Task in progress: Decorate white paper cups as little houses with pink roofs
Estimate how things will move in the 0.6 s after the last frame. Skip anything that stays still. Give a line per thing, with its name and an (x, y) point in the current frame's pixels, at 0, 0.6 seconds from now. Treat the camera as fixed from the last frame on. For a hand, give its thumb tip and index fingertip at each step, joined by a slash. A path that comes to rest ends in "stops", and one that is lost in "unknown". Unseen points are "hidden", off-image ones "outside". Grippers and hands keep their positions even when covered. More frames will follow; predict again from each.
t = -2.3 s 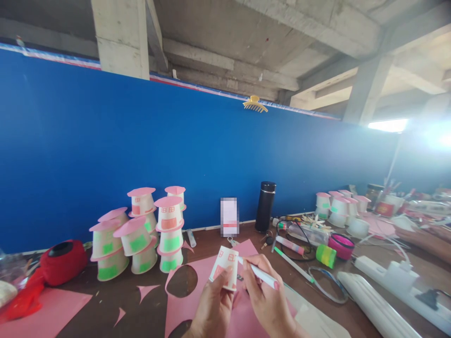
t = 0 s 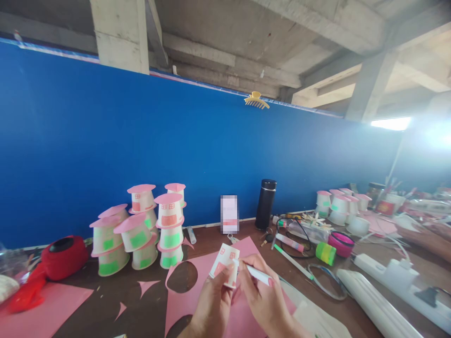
white marker pen with pink end: (256, 273) (260, 261)
right hand: (242, 266)/(240, 273) (250, 254)/(248, 242)

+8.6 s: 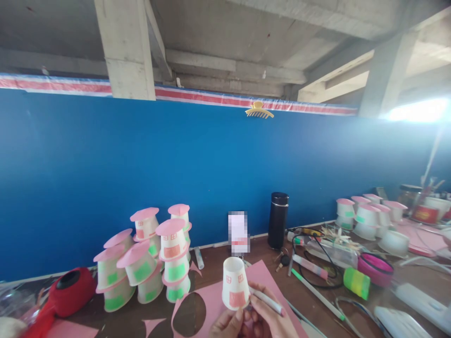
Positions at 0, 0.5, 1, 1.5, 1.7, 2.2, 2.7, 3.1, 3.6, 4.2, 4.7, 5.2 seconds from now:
white paper cup with red door and windows drawn on it: (235, 284) (236, 284) (237, 283) (248, 279) (242, 282) (236, 294) (170, 320) (108, 326) (109, 330) stops
white marker pen with pink end: (266, 300) (266, 300) (268, 298) (277, 294) (274, 298) (269, 302) (262, 300) (263, 298) (278, 284) (270, 292) (264, 296) (265, 299)
small pink marker cap: hidden hidden hidden hidden hidden hidden hidden hidden hidden hidden (208, 309) (198, 312)
right hand: (251, 293)/(246, 287) (251, 294)/(245, 285) (254, 292)/(250, 279) (261, 293)/(258, 273) (261, 296)/(257, 278) (256, 301)/(250, 285) (250, 303)/(246, 284) (254, 299)/(249, 283) (278, 276)/(266, 264) (270, 281)/(257, 277) (262, 287)/(250, 284) (257, 291)/(248, 284)

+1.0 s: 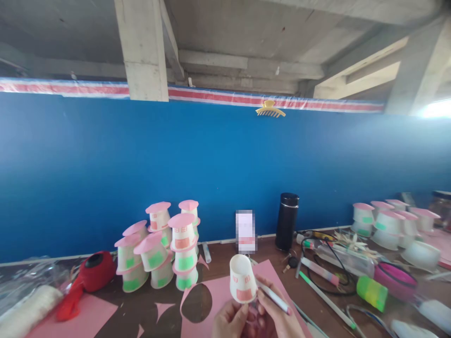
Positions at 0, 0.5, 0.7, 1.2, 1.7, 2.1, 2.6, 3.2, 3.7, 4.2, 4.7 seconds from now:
white paper cup with red door and windows drawn on it: (242, 279) (253, 276) (248, 278) (242, 289) (179, 305) (126, 305) stops
white marker pen with pink end: (273, 296) (282, 294) (279, 297) (274, 300) (266, 297) (268, 295) (284, 284) (275, 290) (269, 294) (270, 297) (266, 299)
small pink marker cap: hidden hidden hidden hidden hidden hidden hidden hidden (214, 300) (205, 302) (197, 304)
right hand: (259, 289)/(255, 277) (266, 290)/(264, 271) (265, 293)/(263, 276) (260, 297)/(256, 282) (255, 299)/(251, 281) (259, 295)/(254, 280) (284, 275)/(272, 263) (276, 280)/(263, 275) (267, 285)/(256, 281) (262, 288)/(254, 281) (260, 291)/(249, 285)

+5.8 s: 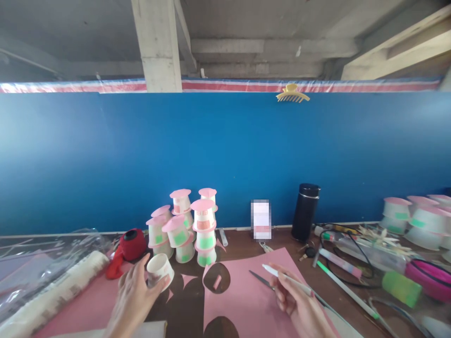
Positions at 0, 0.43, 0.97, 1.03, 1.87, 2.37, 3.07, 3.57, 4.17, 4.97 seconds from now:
white paper cup with red door and windows drawn on it: (160, 271) (161, 272) (200, 279) (206, 281) (235, 272) (241, 289) (242, 291) stops
right hand: (281, 272)/(270, 266) (280, 271)/(269, 267) (286, 268)/(276, 262) (286, 268)/(274, 265) (278, 270)/(268, 267) (277, 271)/(266, 271) (274, 275)/(264, 276) (273, 274)/(265, 278) (272, 275)/(263, 276) (272, 278)/(263, 286)

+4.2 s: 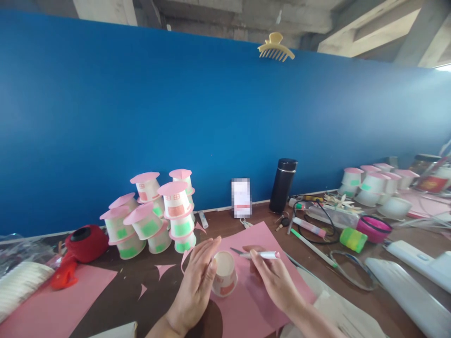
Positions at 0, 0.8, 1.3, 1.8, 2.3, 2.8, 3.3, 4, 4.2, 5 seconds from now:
white marker pen with pink end: (261, 255) (261, 258) (261, 261) (258, 269) (251, 288) (246, 306) (245, 306) (244, 304) (245, 302) (250, 293)
left hand: (214, 264)/(220, 241) (221, 265)/(228, 251) (227, 272)/(227, 250) (227, 277)/(226, 254) stops
right hand: (253, 251)/(243, 252) (252, 254)/(244, 262) (249, 259)/(242, 267) (247, 267)/(242, 277) (237, 287)/(236, 303) (233, 309)/(227, 316) (234, 308)/(225, 314) (234, 306)/(226, 315) (235, 303)/(228, 312) (239, 292)/(235, 303)

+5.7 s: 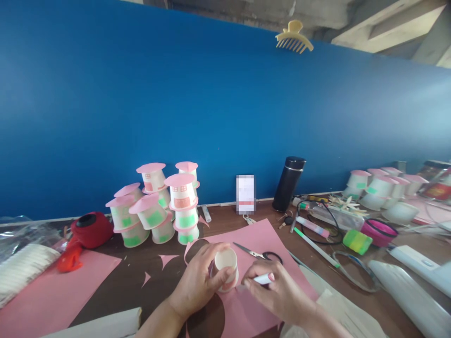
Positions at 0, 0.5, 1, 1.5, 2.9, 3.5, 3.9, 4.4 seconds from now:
white marker pen with pink end: (258, 281) (261, 274) (263, 270) (263, 267) (258, 259) (255, 256) (255, 251) (253, 248)
right hand: (248, 280)/(247, 292) (252, 274)/(248, 281) (252, 269)/(248, 277) (252, 265)/(248, 273) (247, 256)/(243, 262) (244, 253)/(240, 260) (242, 249)/(241, 256) (240, 248)/(242, 257)

